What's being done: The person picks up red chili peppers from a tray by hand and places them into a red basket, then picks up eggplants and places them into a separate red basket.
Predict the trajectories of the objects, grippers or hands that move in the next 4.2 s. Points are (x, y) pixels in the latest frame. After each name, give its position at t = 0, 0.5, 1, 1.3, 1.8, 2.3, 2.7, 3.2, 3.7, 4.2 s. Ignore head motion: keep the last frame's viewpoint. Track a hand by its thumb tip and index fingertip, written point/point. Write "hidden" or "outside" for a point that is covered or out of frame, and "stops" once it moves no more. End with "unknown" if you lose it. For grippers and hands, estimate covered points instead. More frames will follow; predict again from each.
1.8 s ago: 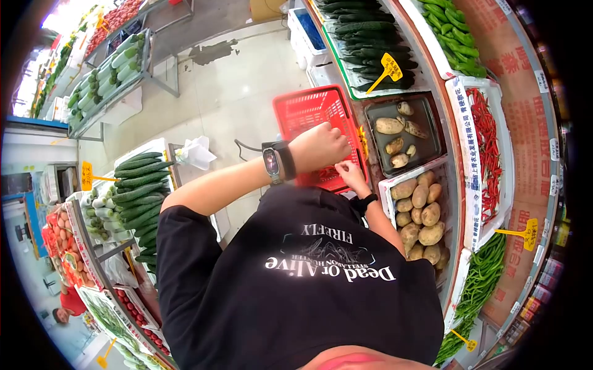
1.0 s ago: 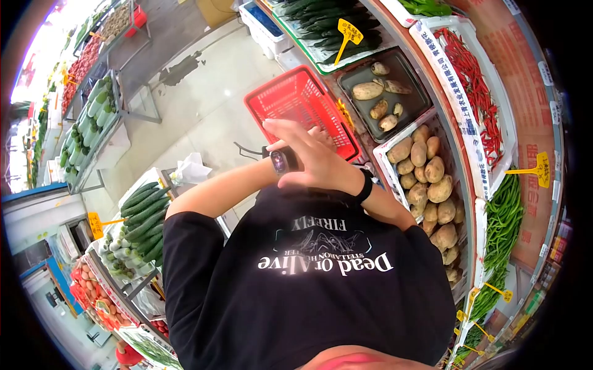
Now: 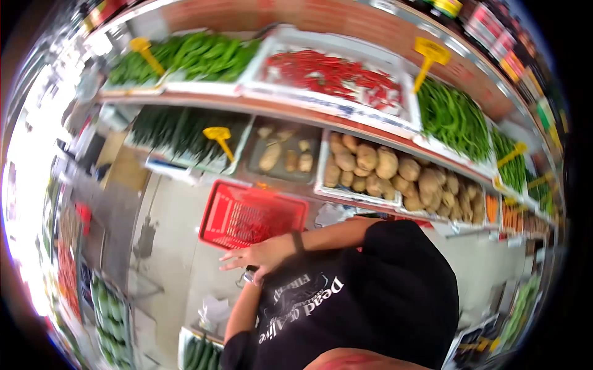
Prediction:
left hand: (279, 248)/(276, 240) (247, 253)/(249, 251) (269, 283)/(270, 278) (264, 305)/(265, 298) (267, 308)/(267, 291) (275, 300)/(272, 277) stops
right hand: (258, 283)/(226, 269) (376, 71)/(372, 59) (385, 86)/(379, 75) (385, 81)/(385, 80) (382, 68)/(386, 68) (369, 91)/(368, 87) (373, 92)/(369, 88) (376, 76)/(374, 75) (373, 81)/(373, 77) (374, 81)/(372, 79)

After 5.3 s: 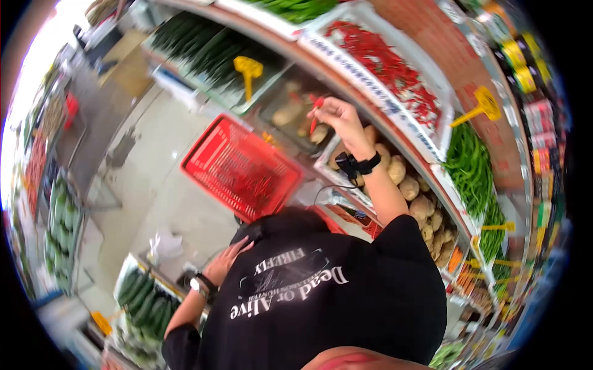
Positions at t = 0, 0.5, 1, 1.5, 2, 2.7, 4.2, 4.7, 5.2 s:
small bunch of red chili peppers: hidden hidden hidden hidden hidden (435, 80) (395, 64) (395, 60) (342, 74)
right hand: (317, 112)/(313, 109) (257, 184)/(260, 178) (428, 88)/(429, 82) (420, 106)/(419, 102) (423, 97)/(423, 95) (437, 86)/(439, 85) (400, 67)/(398, 66) (398, 61)/(397, 58) (350, 68)/(347, 67)

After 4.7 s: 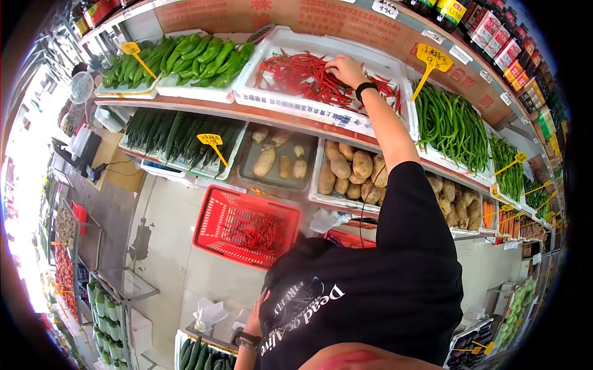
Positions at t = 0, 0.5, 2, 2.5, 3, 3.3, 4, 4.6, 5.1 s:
small bunch of red chili peppers: (326, 70) (272, 120) hidden hidden hidden hidden hidden hidden hidden
right hand: (330, 71)/(328, 68) (276, 112)/(274, 111) (290, 68)/(287, 62) (284, 72)/(283, 68) (283, 72)/(283, 67) (283, 64)/(284, 62) (293, 67)/(293, 64) (291, 59)/(294, 61) (290, 49)/(295, 47)

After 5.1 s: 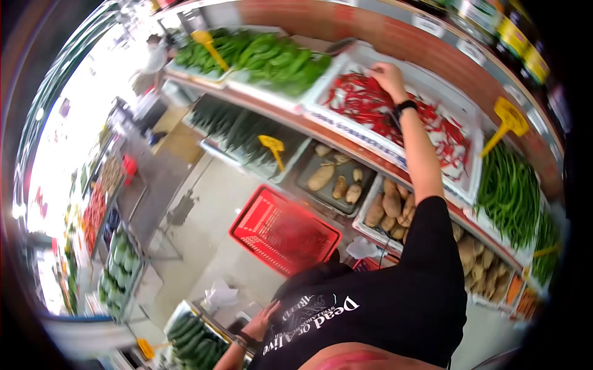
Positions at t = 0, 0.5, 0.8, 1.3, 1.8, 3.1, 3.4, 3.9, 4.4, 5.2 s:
small bunch of red chili peppers: hidden hidden hidden hidden (362, 81) (358, 73) (322, 90) (291, 243) hidden hidden
right hand: (367, 72)/(373, 70) (365, 89)/(366, 87) (361, 94)/(365, 91) (360, 97)/(362, 91) (366, 89)/(365, 85) (358, 73)/(360, 70) (331, 86)/(331, 84) (290, 240)/(291, 238) (322, 204)/(322, 198) (391, 124)/(386, 115)

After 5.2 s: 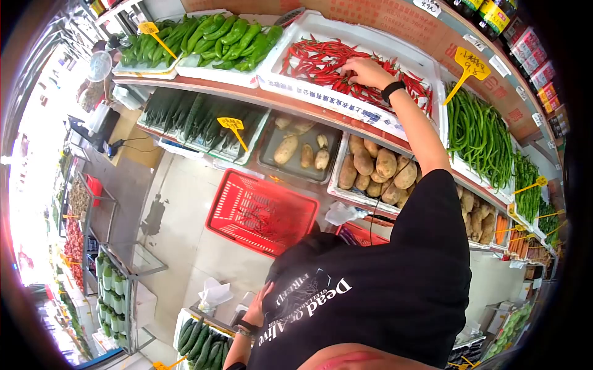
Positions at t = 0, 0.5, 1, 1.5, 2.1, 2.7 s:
small bunch of red chili peppers: hidden (343, 76) (347, 63) (337, 66) hidden hidden
left hand: (268, 301)/(271, 285) (279, 303)/(274, 284) (279, 306)/(273, 283) (271, 306)/(272, 284) (276, 313)/(272, 288) (276, 308)/(276, 285)
right hand: (351, 82)/(345, 74) (346, 79)/(345, 73) (354, 57)/(354, 53) (351, 61)/(351, 56) (293, 236)/(285, 223) (392, 94)/(391, 82)

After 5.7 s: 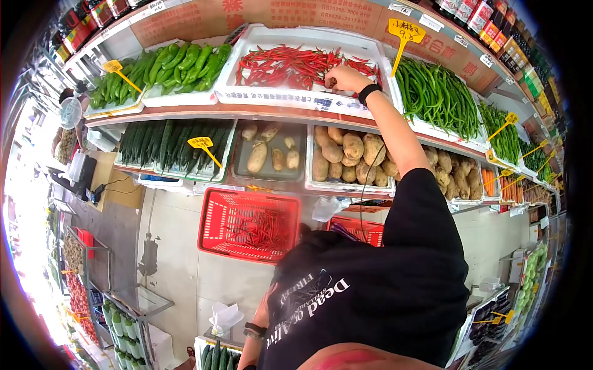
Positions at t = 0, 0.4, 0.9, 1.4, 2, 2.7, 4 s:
small bunch of red chili peppers: (331, 83) (332, 85) (338, 76) (331, 85) (335, 76) (343, 87) (334, 79)
right hand: (334, 86)/(330, 85) (340, 85)/(331, 86) (344, 78)/(337, 78) (337, 85)/(331, 86) (339, 76)/(338, 77) (348, 88)/(340, 90) (336, 85)/(337, 83)

